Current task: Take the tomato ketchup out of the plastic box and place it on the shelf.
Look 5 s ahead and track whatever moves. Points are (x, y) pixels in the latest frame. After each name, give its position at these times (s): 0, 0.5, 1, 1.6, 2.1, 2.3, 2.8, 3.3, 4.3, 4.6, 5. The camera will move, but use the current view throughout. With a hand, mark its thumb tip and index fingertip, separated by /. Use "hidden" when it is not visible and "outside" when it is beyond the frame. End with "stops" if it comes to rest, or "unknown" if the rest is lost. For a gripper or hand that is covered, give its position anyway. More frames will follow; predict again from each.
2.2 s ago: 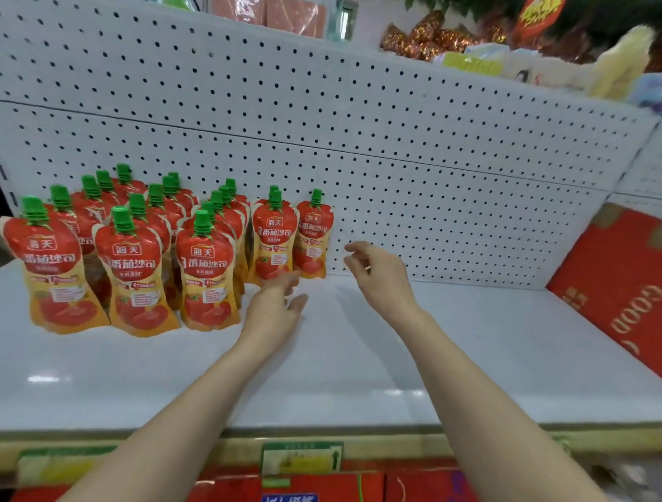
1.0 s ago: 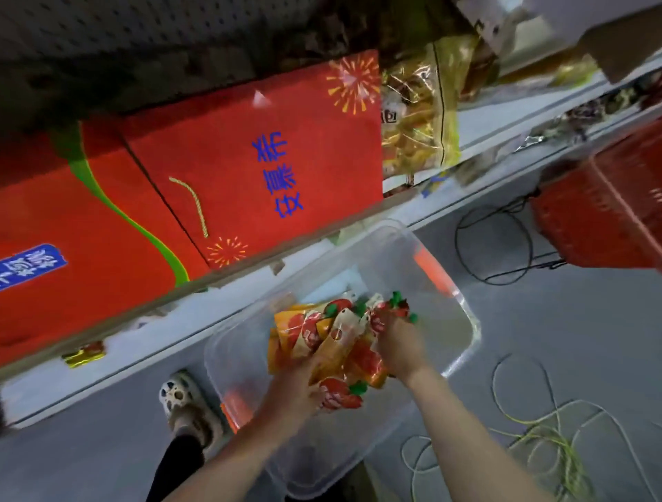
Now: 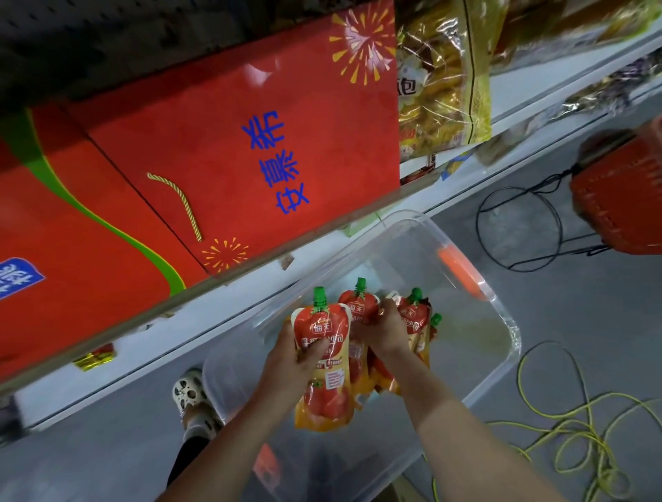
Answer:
red ketchup pouch with green cap: (323, 362) (294, 375) hidden hidden hidden hidden hidden hidden hidden hidden hidden
red ketchup pouch with green cap: (358, 331) (376, 329) hidden hidden hidden hidden hidden hidden hidden hidden hidden
left hand: (325, 338)/(313, 321) (299, 338)/(291, 332) unknown
right hand: (347, 324)/(370, 305) (377, 307)/(378, 298) unknown

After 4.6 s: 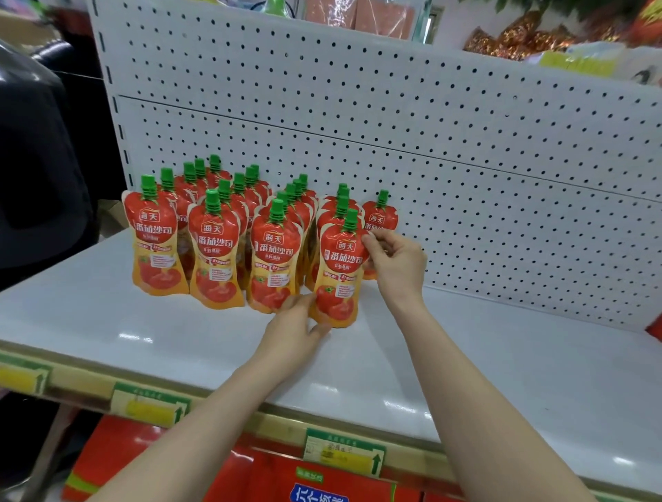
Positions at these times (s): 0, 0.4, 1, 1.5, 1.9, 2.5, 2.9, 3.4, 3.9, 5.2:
left hand: (331, 319)/(320, 289) (339, 325)/(324, 285) (339, 319)/(325, 286) (488, 440)/(500, 411) outside outside outside outside outside outside
right hand: (367, 234)/(363, 236) (359, 229)/(356, 228) (365, 238)/(366, 234) outside/(611, 481) outside outside outside outside outside outside

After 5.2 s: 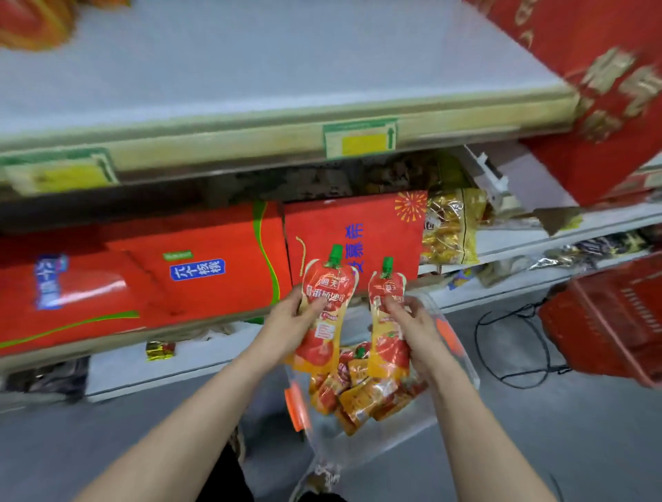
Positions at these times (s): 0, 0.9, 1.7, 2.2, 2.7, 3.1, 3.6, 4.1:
red ketchup pouch with green cap: (324, 314) outside outside outside outside outside outside outside
red ketchup pouch with green cap: (388, 323) outside outside outside stops
left hand: (322, 299)/(324, 296) outside outside outside (52, 8)/outside (112, 8)/outside outside (108, 3)/outside
right hand: (380, 299)/(390, 298) outside outside outside outside outside outside outside

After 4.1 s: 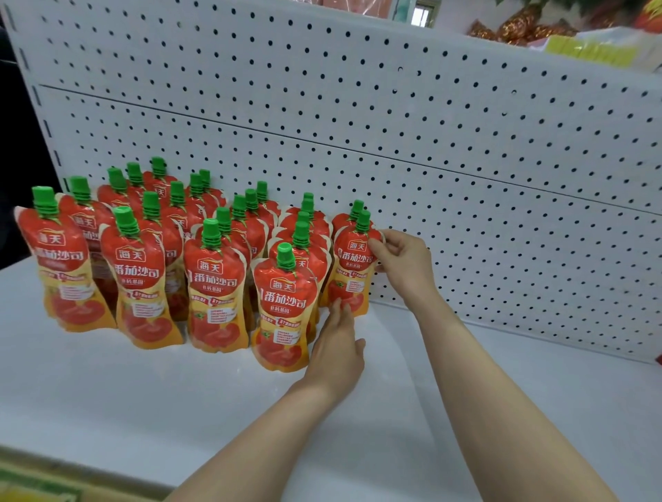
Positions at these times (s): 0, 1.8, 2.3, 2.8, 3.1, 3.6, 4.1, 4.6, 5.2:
red ketchup pouch with green cap: hidden hidden hidden outside outside outside outside outside (281, 468)
red ketchup pouch with green cap: hidden hidden hidden outside outside outside outside outside (419, 373)
left hand: (360, 332)/(342, 292) outside outside outside outside outside outside outside (277, 398)/(270, 393)
right hand: (371, 239)/(366, 237) outside outside outside outside outside outside outside (422, 383)/(415, 368)

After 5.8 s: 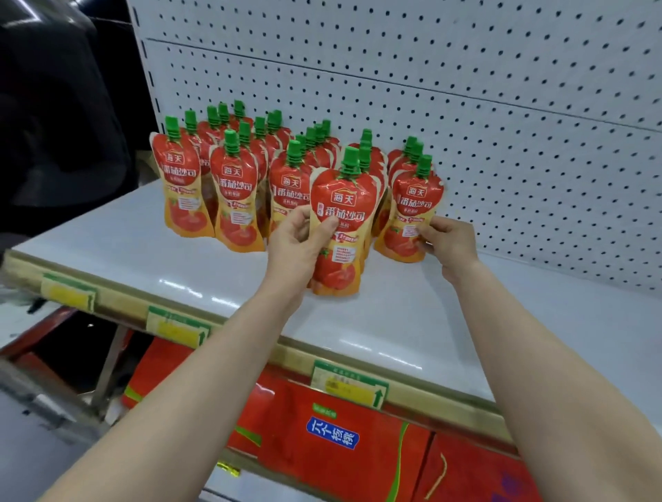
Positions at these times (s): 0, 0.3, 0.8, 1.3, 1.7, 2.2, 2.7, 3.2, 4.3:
red ketchup pouch with green cap: (340, 230) (347, 230) (392, 245) (420, 234) (406, 220) stops
red ketchup pouch with green cap: (410, 214) (406, 210) (433, 189) (433, 189) hidden hidden hidden hidden hidden
left hand: (334, 217)/(331, 211) (342, 217)/(338, 210) (388, 234)/(386, 224) (404, 288)/(407, 267) (401, 284)/(396, 258) (404, 285)/(401, 258) (487, 396)/(503, 377) outside outside
right hand: (419, 230)/(415, 231) (414, 225)/(411, 223) (408, 219)/(407, 222) (439, 212)/(439, 211) (424, 200)/(425, 200) (439, 216)/(439, 212) (621, 436)/(605, 411) outside outside

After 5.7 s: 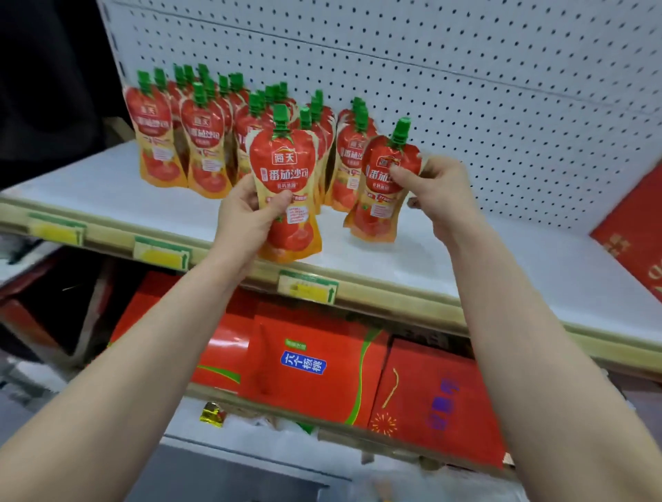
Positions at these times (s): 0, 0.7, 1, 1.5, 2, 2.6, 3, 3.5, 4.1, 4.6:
red ketchup pouch with green cap: (286, 191) (296, 175) (325, 181) (441, 197) (401, 153) (393, 145) (411, 139) hidden hidden hidden
red ketchup pouch with green cap: (382, 188) (352, 172) (358, 161) (358, 161) (358, 161) (358, 161) (358, 161) hidden hidden hidden
left hand: (291, 197)/(286, 181) (300, 175)/(295, 160) (326, 182)/(324, 168) (392, 192)/(392, 170) (380, 97)/(375, 102) (385, 112)/(379, 109) (414, 155)/(416, 145) (463, 425)/(467, 414) outside outside
right hand: (391, 170)/(397, 174) (361, 157)/(364, 155) (382, 139)/(384, 147) (456, 171)/(455, 173) (410, 138)/(412, 145) (407, 136)/(418, 127) (444, 178)/(449, 160) (524, 449)/(526, 421) outside outside

